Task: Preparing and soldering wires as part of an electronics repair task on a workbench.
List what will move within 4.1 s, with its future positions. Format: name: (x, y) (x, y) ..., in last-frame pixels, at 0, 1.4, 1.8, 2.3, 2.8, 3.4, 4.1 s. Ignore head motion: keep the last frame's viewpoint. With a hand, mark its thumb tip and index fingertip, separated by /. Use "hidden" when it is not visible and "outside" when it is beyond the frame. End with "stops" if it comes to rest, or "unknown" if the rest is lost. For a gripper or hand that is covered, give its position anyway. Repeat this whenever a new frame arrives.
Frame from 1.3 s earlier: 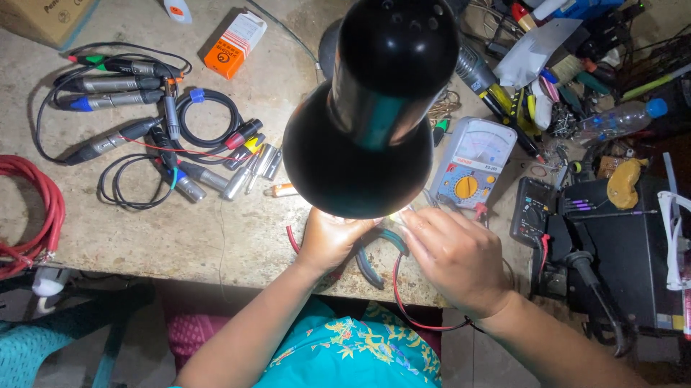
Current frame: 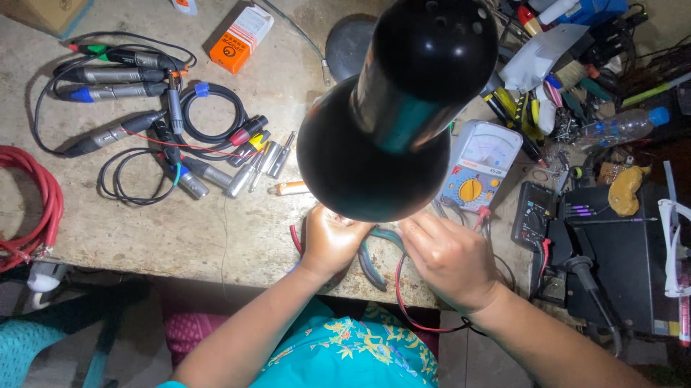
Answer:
metal audio jack plug: hidden (385, 235) (389, 237) (386, 248) (334, 226) (331, 235) (344, 230)
left hand: (370, 216)/(362, 213) (370, 240)/(385, 234) (368, 241)/(382, 229) (383, 267)/(392, 250) (324, 216)/(326, 210) (325, 230)/(321, 228) (337, 237)/(343, 222)
right hand: (403, 230)/(400, 222) (402, 231)/(391, 238) (410, 243)/(405, 242) (408, 234)/(400, 234) (359, 256)/(364, 216) (363, 228)/(361, 215) (362, 234)/(359, 217)

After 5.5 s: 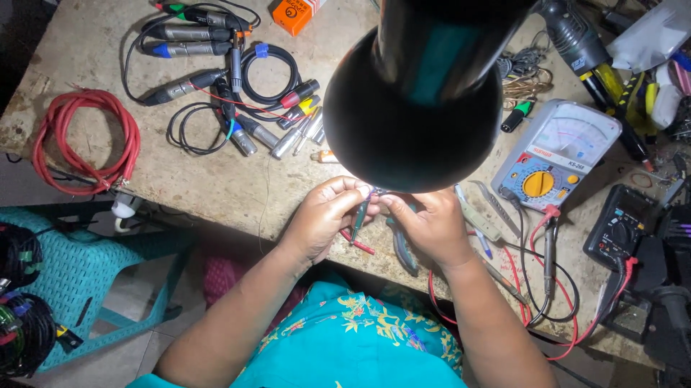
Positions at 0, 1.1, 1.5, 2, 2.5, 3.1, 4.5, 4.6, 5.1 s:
metal audio jack plug: (363, 210) (367, 192) (372, 198) (379, 200) (381, 194) (378, 193) hidden hidden hidden
left hand: (367, 192)/(372, 191) (367, 197)/(367, 188) (378, 214)/(371, 180) (378, 213)/(376, 190) (375, 198)/(378, 191) (372, 192)/(374, 190) (372, 188)/(374, 179) stops
right hand: (382, 196)/(385, 180) (396, 200)/(412, 177) (386, 203)/(388, 188) (398, 200)/(397, 182) (396, 204)/(400, 187) (397, 191)/(400, 186) (395, 188)/(396, 181) (395, 189)/(395, 180) (524, 203)/(557, 188)

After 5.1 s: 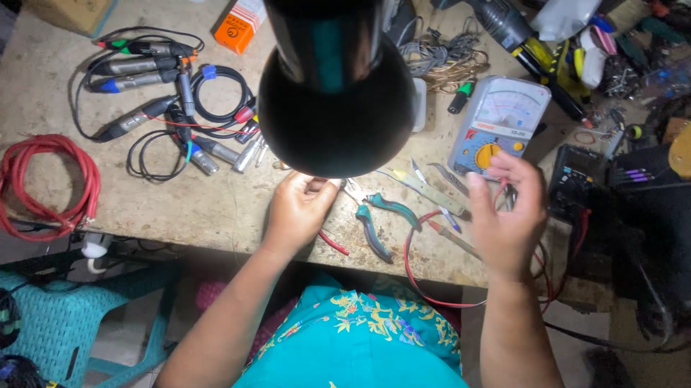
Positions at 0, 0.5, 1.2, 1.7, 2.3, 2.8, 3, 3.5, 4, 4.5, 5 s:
metal audio jack plug: hidden (310, 203) (310, 200) (310, 197) (328, 192) (337, 201) (345, 204) (356, 200) (350, 199) (348, 203) (345, 205)
yellow-handled wire stripper: (569, 59) (569, 59) (631, 18) outside (419, 285) (384, 225) (383, 221) (394, 216) (394, 221) stops
translucent white plastic sheet: (565, 17) (565, 17) outside hidden hidden hidden hidden hidden hidden hidden hidden
left hand: (332, 185)/(333, 177) (319, 175)/(324, 165) (308, 184)/(312, 185) (311, 177)/(313, 178) (329, 172)/(332, 178) (355, 192)/(356, 193) (363, 196)/(361, 198) (374, 193)/(373, 195) (368, 191)/(370, 192) (364, 193)/(363, 193) (359, 196)/(360, 195)
right hand: (474, 176)/(499, 156) (452, 233)/(459, 226) (546, 48)/(562, 63) outside/(673, 21) (474, 348)/(399, 270) (388, 254)/(371, 232) (385, 248)/(372, 241) (399, 231)/(385, 240) (403, 244)/(388, 223) (396, 246)/(382, 239) (399, 250)/(400, 217)

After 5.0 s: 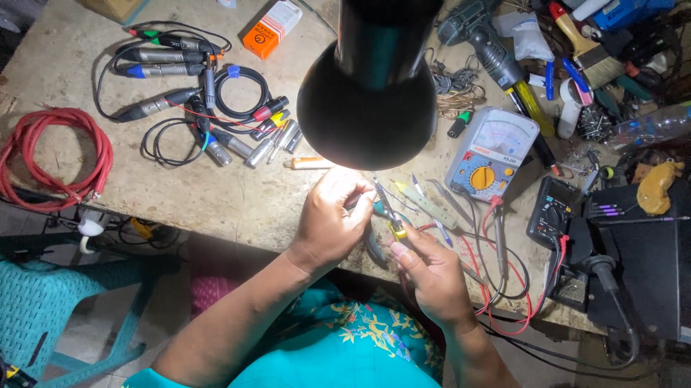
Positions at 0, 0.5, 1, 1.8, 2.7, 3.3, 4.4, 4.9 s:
metal audio jack plug: (353, 200) (304, 200) hidden hidden (343, 198) stops
yellow-handled wire stripper: (395, 224) (534, 207) (425, 230) (441, 210) (438, 204) stops
soldering iron: (605, 277) (605, 277) (605, 277) (605, 277) (605, 277) (642, 311) (426, 255) (425, 253)
left hand: (368, 193)/(369, 192) (318, 191)/(319, 195) (349, 200)/(352, 196) (371, 205)/(369, 201) (242, 196)/(243, 183) (254, 153)/(262, 148) (369, 202)/(367, 197) (368, 202)/(365, 196)
right hand: (398, 249)/(400, 220) (526, 225)/(517, 217) (418, 244)/(423, 211) (402, 242)/(416, 231) (613, 285)/(604, 287) (643, 345)/(627, 333) (435, 263)/(431, 259) (437, 258)/(428, 255)

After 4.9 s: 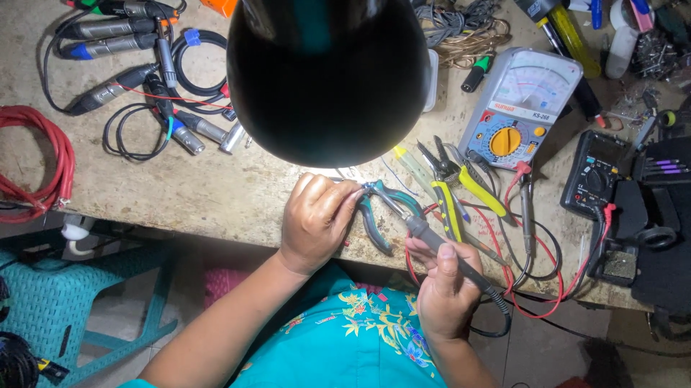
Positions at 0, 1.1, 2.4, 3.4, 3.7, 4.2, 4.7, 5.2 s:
soldering iron: (433, 240) (433, 239) (433, 237) (683, 333) (685, 319) (668, 257) stops
black-lead multimeter probe: (528, 213) (528, 213) (528, 213) (528, 213) (528, 213) (528, 213) (528, 213) (564, 257)
left hand: (359, 192)/(356, 184) (362, 190)/(357, 184) (363, 188)/(359, 183) (278, 162)/(270, 153) (280, 170)/(266, 158) (265, 170)/(262, 163) (245, 166)/(248, 156) (296, 201)/(298, 202)
right hand: (446, 248)/(437, 244) (446, 249)/(437, 242) (446, 248)/(438, 242) outside (689, 334)/outside (665, 272)/(657, 265) (531, 262)/(537, 249) (562, 274)/(569, 259)

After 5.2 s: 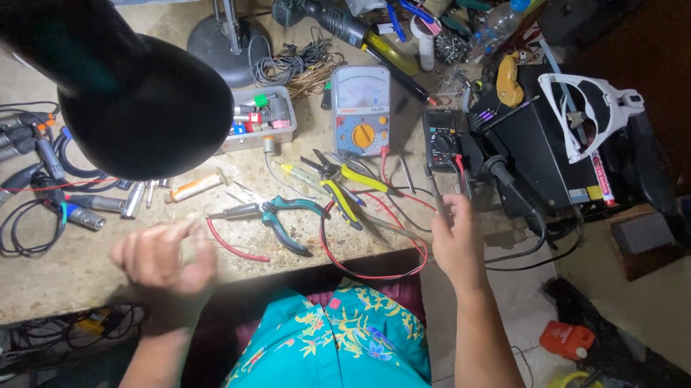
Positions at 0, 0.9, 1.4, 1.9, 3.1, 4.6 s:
red-lead multimeter probe: (383, 224) (350, 254) (163, 286) (212, 267) (218, 265) (211, 263)
black-lead multimeter probe: (439, 203) (387, 250) (337, 237) (315, 246) (303, 229) (301, 231)
left hand: (192, 228)/(193, 228) (329, 253)/(339, 233) (172, 253)/(164, 241) (206, 235)/(197, 225) (216, 235)/(203, 227) (211, 233)/(205, 223)
right hand: (438, 215)/(441, 202) (357, 296)/(378, 276) (325, 266)/(311, 249) (283, 225)/(290, 215) (266, 215)/(272, 211) (272, 221)/(276, 210)

